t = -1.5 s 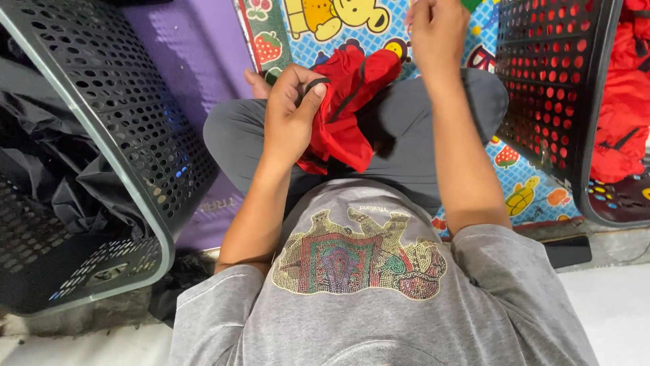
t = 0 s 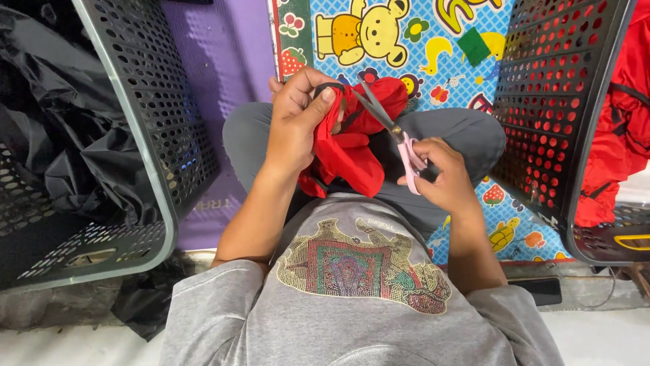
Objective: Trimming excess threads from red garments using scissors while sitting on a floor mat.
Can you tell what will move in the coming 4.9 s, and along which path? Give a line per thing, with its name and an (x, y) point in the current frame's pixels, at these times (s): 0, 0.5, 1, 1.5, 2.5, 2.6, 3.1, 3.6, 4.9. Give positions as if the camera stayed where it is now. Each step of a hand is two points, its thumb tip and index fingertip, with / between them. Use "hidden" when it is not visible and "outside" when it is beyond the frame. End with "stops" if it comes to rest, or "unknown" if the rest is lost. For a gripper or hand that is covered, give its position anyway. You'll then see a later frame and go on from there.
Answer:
left hand: (331, 92)/(333, 90) (331, 95)/(334, 91) (331, 95)/(335, 91) (330, 90)/(337, 91) (335, 93)/(344, 93) (336, 95)/(344, 93) (333, 93)/(343, 92) (336, 96)/(346, 96) (340, 100)/(344, 101)
right hand: (409, 181)/(410, 158) (409, 176)/(407, 156) (411, 178)/(410, 156) (410, 169)/(408, 154) (400, 177)/(402, 162) (393, 182)/(401, 163) (402, 183)/(405, 164) (400, 182)/(403, 161) (407, 178)/(405, 159)

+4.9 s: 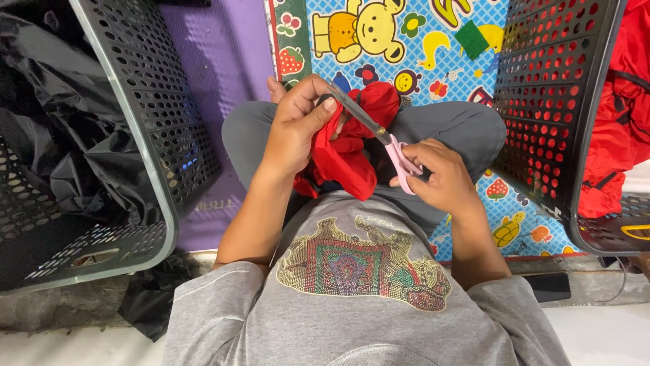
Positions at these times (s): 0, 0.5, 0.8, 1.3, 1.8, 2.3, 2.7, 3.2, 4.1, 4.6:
red garment with black trim: (344, 140) (346, 137) (358, 124) (357, 88) (371, 102) (353, 94) (343, 81) (334, 94) (355, 126) (331, 96)
pink-handled scissors: (381, 131) (400, 123) (412, 103) (427, 69) (442, 70) (441, 76) (438, 73) (419, 66) (445, 65) (405, 64)
left hand: (334, 97)/(338, 98) (330, 99)/(340, 96) (347, 112)/(350, 101) (367, 118)/(363, 113) (360, 126)/(361, 123) (364, 128)/(352, 115) (356, 124)/(349, 111) (346, 120)/(346, 112) (340, 114)/(342, 107) (341, 133)/(348, 120)
right hand: (405, 174)/(402, 155) (394, 177)/(401, 158) (388, 155)/(399, 140) (365, 123)/(389, 108) (382, 116)/(408, 96) (372, 119)/(398, 102) (367, 121)/(392, 103) (359, 122)/(387, 94) (397, 108)/(416, 95) (357, 130)/(376, 98)

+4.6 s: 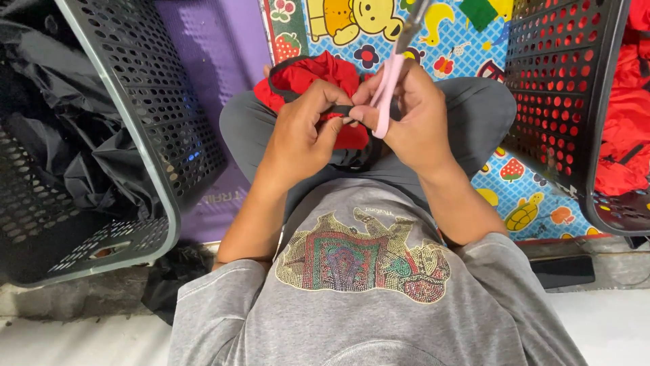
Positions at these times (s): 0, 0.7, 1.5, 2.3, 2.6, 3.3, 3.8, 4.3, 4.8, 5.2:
red garment with black trim: (325, 81) (336, 94) (345, 116) (339, 134) (340, 137) (348, 123) (338, 87) (356, 85) (353, 95) (350, 87)
pink-handled scissors: (404, 41) (428, 40) (444, 46) (372, 129) (370, 126) (411, 91) (422, 42) (419, 49) (418, 48) (413, 54)
left hand: (338, 121)/(343, 107) (343, 116)/(337, 91) (327, 105)/(318, 89) (316, 105)/(306, 85) (316, 107)/(305, 89) (333, 112)/(323, 96) (347, 104)/(332, 86) (350, 110)/(344, 98) (354, 108)/(360, 86) (354, 106)/(356, 94)
right hand: (355, 117)/(373, 81) (373, 102)/(395, 68) (386, 109)/(405, 82) (381, 185)/(388, 146) (385, 174)/(389, 142) (385, 157)/(399, 116) (361, 121)/(380, 90) (363, 118)/(382, 90) (371, 112)/(388, 83) (365, 102)/(388, 83)

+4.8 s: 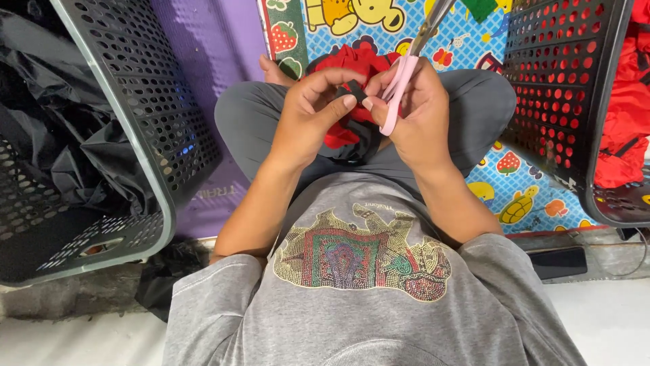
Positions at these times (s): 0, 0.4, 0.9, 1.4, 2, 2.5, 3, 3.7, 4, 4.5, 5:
red garment with black trim: (352, 89) (349, 81) (350, 91) (346, 101) (345, 103) (349, 108) (349, 110) (348, 102) (347, 108) (341, 106) (341, 106)
pink-handled scissors: (419, 41) (415, 47) (422, 40) (404, 80) (412, 70) (374, 114) (375, 112) (390, 104) (379, 113) (384, 110) (390, 108)
left hand: (353, 103)/(359, 80) (353, 101)/(355, 89) (349, 98)/(350, 87) (340, 90)/(337, 89) (326, 84)/(321, 80) (329, 87)/(326, 82) (328, 90)/(326, 85) (330, 87)/(328, 87) (328, 93)/(328, 84) (328, 91)/(327, 86) (320, 90)/(320, 80)
right hand: (370, 107)/(388, 77) (364, 97)/(388, 77) (373, 90)/(391, 74) (358, 100)/(378, 81) (365, 117)/(386, 101) (372, 159)/(391, 133) (386, 148)/(394, 135) (377, 151)/(401, 135) (392, 147)/(399, 137) (403, 139)/(405, 129) (384, 151)/(406, 134)

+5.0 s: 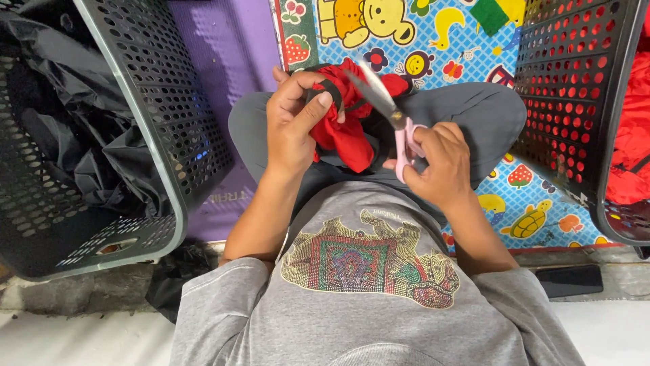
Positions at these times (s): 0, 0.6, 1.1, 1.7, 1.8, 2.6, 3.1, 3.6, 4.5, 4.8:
pink-handled scissors: (396, 117) (381, 123) (397, 115) (383, 121) (384, 120) (386, 120) (400, 116) (389, 120) (384, 125) (391, 117)
right hand: (389, 159)/(411, 142) (397, 156)/(403, 153) (391, 159)/(407, 143) (394, 154)/(404, 149) (396, 152)/(405, 146) (392, 151)/(410, 146) (396, 154)/(415, 141) (397, 149)/(416, 148) (387, 160)/(403, 147) (395, 149)/(406, 144)

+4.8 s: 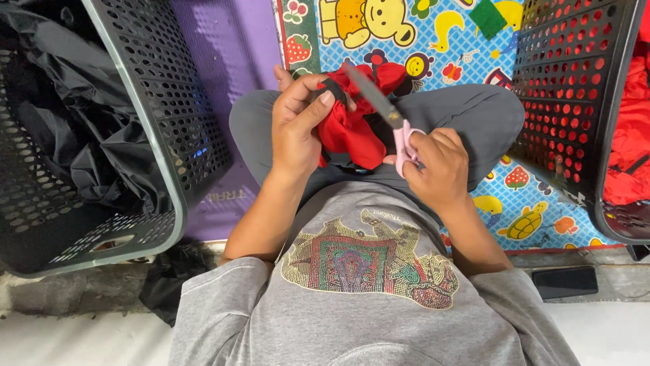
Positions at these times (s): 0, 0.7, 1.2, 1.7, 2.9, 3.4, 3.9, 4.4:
red garment with black trim: (351, 116) (349, 115) (347, 118) (355, 115) (365, 83) (368, 92) (346, 81) (349, 85)
pink-handled scissors: (393, 118) (410, 105) (395, 121) (420, 97) (434, 79) (422, 94) (406, 125) (409, 122)
left hand: (329, 99)/(335, 85) (319, 100)/(331, 85) (321, 95)/(331, 85) (341, 104)/(344, 88) (360, 121)/(348, 80) (354, 107)/(336, 71) (345, 103)/(326, 71) (341, 102)/(326, 78)
right hand: (397, 150)/(408, 145) (390, 154)/(412, 134) (392, 155)/(412, 141) (388, 148)/(409, 121) (370, 118)/(397, 96) (381, 142)/(411, 116) (405, 154)/(427, 148) (420, 145)/(434, 143)

